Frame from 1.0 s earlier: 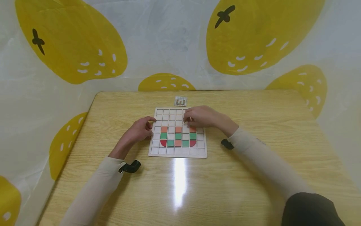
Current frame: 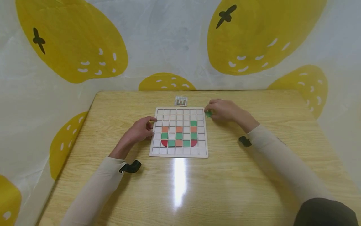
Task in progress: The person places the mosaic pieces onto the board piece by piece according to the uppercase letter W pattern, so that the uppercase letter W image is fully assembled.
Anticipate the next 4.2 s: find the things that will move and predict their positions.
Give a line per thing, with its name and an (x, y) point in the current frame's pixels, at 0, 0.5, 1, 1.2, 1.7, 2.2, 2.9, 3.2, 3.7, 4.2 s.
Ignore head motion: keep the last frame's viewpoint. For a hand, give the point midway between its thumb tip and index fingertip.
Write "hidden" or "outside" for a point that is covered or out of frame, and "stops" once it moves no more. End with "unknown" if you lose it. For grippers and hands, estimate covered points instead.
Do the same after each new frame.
green square mosaic tile: (209, 114) (210, 115) (211, 116) (211, 116) (209, 115) (206, 115) (193, 116) (187, 118) (178, 119) hidden
right hand: (213, 115) (215, 117) (216, 118) (216, 118) (214, 117) (210, 116) (197, 117) (191, 120) (181, 121) unknown

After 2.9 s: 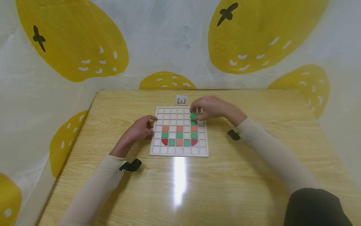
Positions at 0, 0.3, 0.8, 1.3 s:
green square mosaic tile: (193, 116) (188, 117) (178, 119) hidden
right hand: (197, 117) (191, 119) (181, 120) unknown

